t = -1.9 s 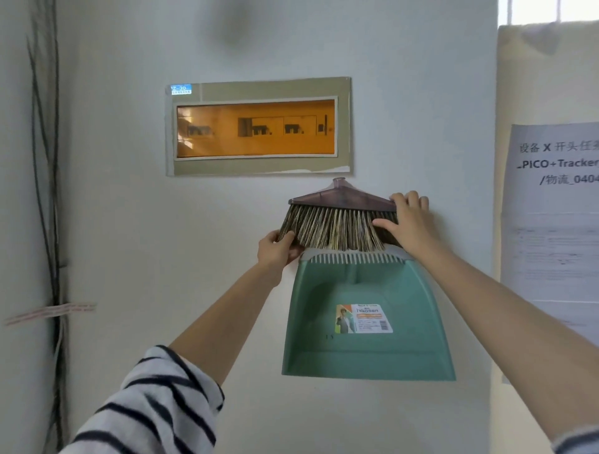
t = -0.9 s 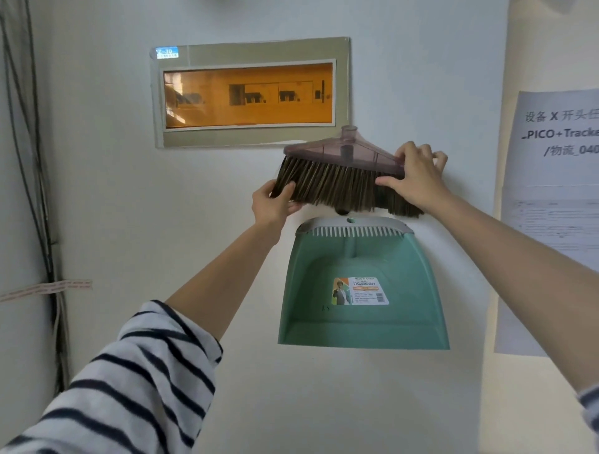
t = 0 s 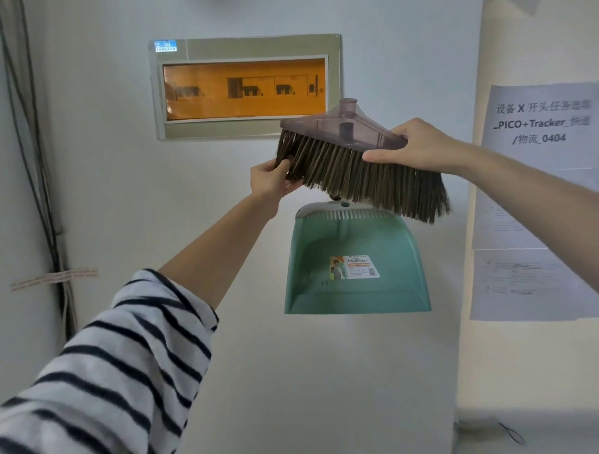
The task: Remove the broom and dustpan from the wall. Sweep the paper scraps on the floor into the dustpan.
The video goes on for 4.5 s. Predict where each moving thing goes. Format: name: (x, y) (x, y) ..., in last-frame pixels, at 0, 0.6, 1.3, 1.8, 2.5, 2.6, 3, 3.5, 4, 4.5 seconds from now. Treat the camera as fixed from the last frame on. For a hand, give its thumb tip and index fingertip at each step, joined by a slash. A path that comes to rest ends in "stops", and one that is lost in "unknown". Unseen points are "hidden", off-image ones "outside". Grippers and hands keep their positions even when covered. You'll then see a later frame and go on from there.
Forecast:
brown bristle broom head: (358, 159) (405, 151) (426, 162) (416, 198) (522, 436) outside hidden hidden hidden hidden
green dustpan: (356, 262) (354, 263) (363, 254) (342, 312) outside outside outside hidden hidden hidden
left hand: (287, 164)/(292, 162) (339, 235)/(339, 201) (349, 215)/(341, 194) (312, 267)/(298, 272) outside outside outside unknown
right hand: (363, 155)/(389, 161) (409, 148)/(430, 159) (434, 157)/(447, 173) (424, 194)/(443, 212) (548, 450)/outside outside unknown

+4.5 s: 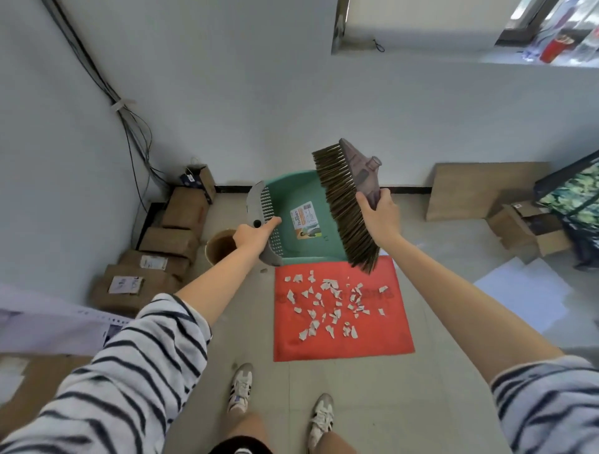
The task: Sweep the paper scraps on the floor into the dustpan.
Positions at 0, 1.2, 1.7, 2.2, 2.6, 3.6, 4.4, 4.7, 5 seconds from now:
brown bristle broom head: (350, 197) (347, 269) (382, 295) (386, 306) (362, 304) (292, 291) (297, 315) (307, 319) (310, 309)
green dustpan: (300, 219) (315, 275) (294, 291) (283, 299) (285, 305) (259, 315) stops
left hand: (278, 217)/(259, 232) (304, 273)/(297, 280) (285, 289)/(276, 295) (275, 304)/(264, 310) (278, 307)/(268, 313) (250, 315)/(245, 325) stops
right hand: (360, 193)/(371, 201) (350, 270)/(354, 271) (382, 294)/(388, 298) (385, 306)/(389, 310) (364, 306)/(368, 307) (295, 289)/(298, 291) (301, 315)/(306, 319) (311, 318)/(315, 319) (314, 308)/(319, 312)

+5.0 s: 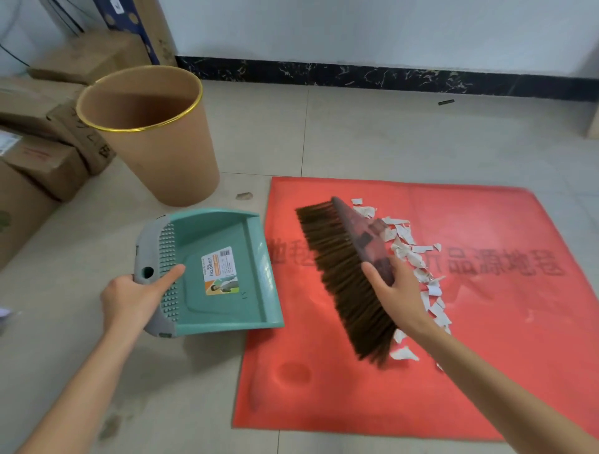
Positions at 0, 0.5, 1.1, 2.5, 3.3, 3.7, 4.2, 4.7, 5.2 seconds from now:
brown bristle broom head: (352, 270) (368, 245) (411, 321) (450, 178) (403, 236) (358, 178) (371, 259) (384, 266) (518, 276)
green dustpan: (211, 273) (250, 275) (264, 278) (271, 260) (266, 267) (251, 267) (258, 280) (280, 285) (294, 271)
white paper scraps: (416, 270) (426, 276) (399, 253) (383, 249) (392, 261) (393, 265) (417, 265) (427, 266) (407, 270)
left hand: (181, 265)/(160, 288) (225, 264)/(203, 285) (245, 265)/(217, 283) (246, 249)/(225, 271) (241, 255)/(219, 276) (226, 255)/(203, 281) (233, 263)/(210, 287) (257, 267)/(232, 288) (274, 257)/(248, 279)
right hand: (364, 266)/(379, 279) (375, 253)/(388, 257) (447, 322)/(451, 306) (456, 188)/(473, 187) (448, 235)/(427, 221) (392, 191)/(395, 180) (376, 266)/(392, 268) (389, 267)/(405, 273) (510, 280)/(525, 278)

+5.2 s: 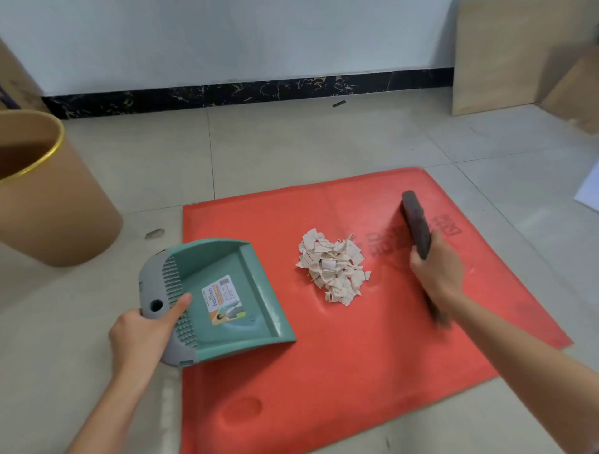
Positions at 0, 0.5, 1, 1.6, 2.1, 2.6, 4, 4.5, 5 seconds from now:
brown bristle broom head: (421, 245) (354, 255) (336, 256) (290, 265) (294, 239) (359, 265) (321, 265) (272, 288) (310, 231)
green dustpan: (215, 301) (229, 293) (243, 288) (244, 291) (245, 291) (242, 296) (214, 314) (237, 308) (206, 313)
white paper scraps: (333, 266) (323, 266) (314, 266) (272, 282) (247, 294) (244, 299) (208, 317) (241, 311) (200, 317)
left hand: (187, 294)/(164, 327) (204, 287)/(180, 314) (219, 283)/(197, 307) (220, 286)/(201, 310) (221, 289)/(204, 308) (212, 297)/(197, 310) (181, 320)/(169, 334) (215, 310)/(203, 322) (165, 320)/(154, 332)
right hand: (416, 250)/(427, 245) (345, 262)/(352, 253) (333, 264)/(343, 260) (288, 278)/(304, 274) (298, 252)/(314, 249) (355, 277)/(363, 270) (320, 281)/(327, 274) (273, 306)/(285, 303) (312, 240)/(330, 241)

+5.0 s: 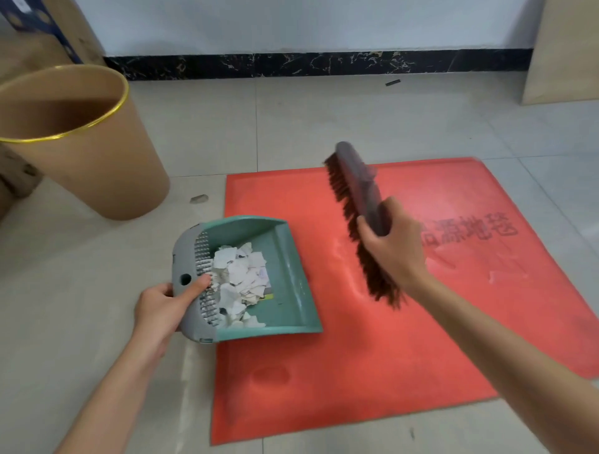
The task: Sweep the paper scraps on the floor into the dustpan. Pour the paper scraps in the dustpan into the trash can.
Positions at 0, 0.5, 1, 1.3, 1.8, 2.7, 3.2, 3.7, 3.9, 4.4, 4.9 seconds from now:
brown bristle broom head: (360, 211) (355, 247) (279, 270) (271, 269) (287, 263) (359, 240) (383, 123) outside outside outside hidden
green dustpan: (245, 279) (198, 293) (245, 278) (288, 264) (308, 259) (288, 272) (291, 158) (237, 43) (195, 23) outside hidden
white paper scraps: (238, 283) (192, 296) (251, 282) hidden hidden (275, 275) (270, 170) (208, 64) (167, 40) outside hidden
left hand: (209, 280)/(197, 289) (158, 295)/(146, 306) (223, 277)/(210, 292) (243, 280)/(252, 287) (265, 275)/(265, 286) (276, 291)/(254, 275) (264, 179)/(242, 164) (199, 76)/(166, 58) (154, 50)/(127, 39) outside unknown
right hand: (361, 220)/(381, 223) (348, 268)/(358, 251) (273, 285)/(287, 280) (261, 283)/(279, 281) (283, 276)/(303, 276) (370, 229)/(380, 239) (388, 111)/(407, 125) outside outside outside unknown

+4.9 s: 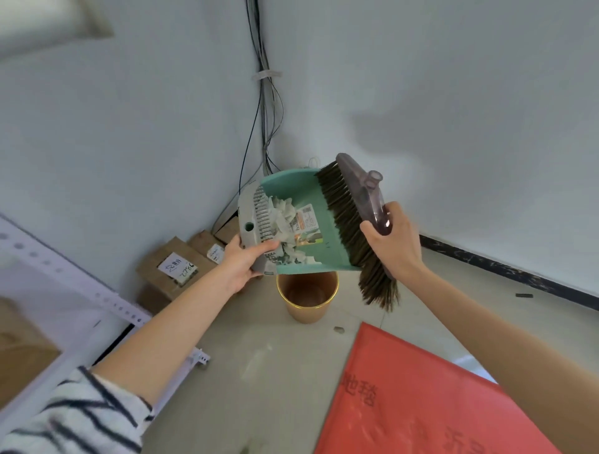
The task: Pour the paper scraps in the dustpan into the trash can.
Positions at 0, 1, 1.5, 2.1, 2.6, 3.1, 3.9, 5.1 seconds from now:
brown bristle broom head: (359, 221) (337, 230) (339, 253) (330, 264) (336, 269) (340, 277) (344, 276) (342, 272)
green dustpan: (298, 222) (298, 230) (286, 245) (286, 248) (291, 248) (293, 253) stops
white paper scraps: (285, 229) (291, 236) (277, 245) (281, 257) (289, 266) (291, 280) (299, 299) (299, 299)
left hand: (279, 246)/(263, 232) (284, 242)/(278, 235) (272, 253)/(268, 241) (270, 259)/(266, 242) (273, 259)/(269, 237) (274, 264)/(271, 239) (278, 263)/(277, 236) (278, 263)/(276, 245)
right hand: (364, 221)/(377, 220) (338, 232)/(344, 234) (341, 256)/(346, 258) (331, 257)/(335, 259) (338, 260)/(343, 260) (342, 267)/(347, 267) (348, 269)/(351, 269) (347, 267)/(351, 266)

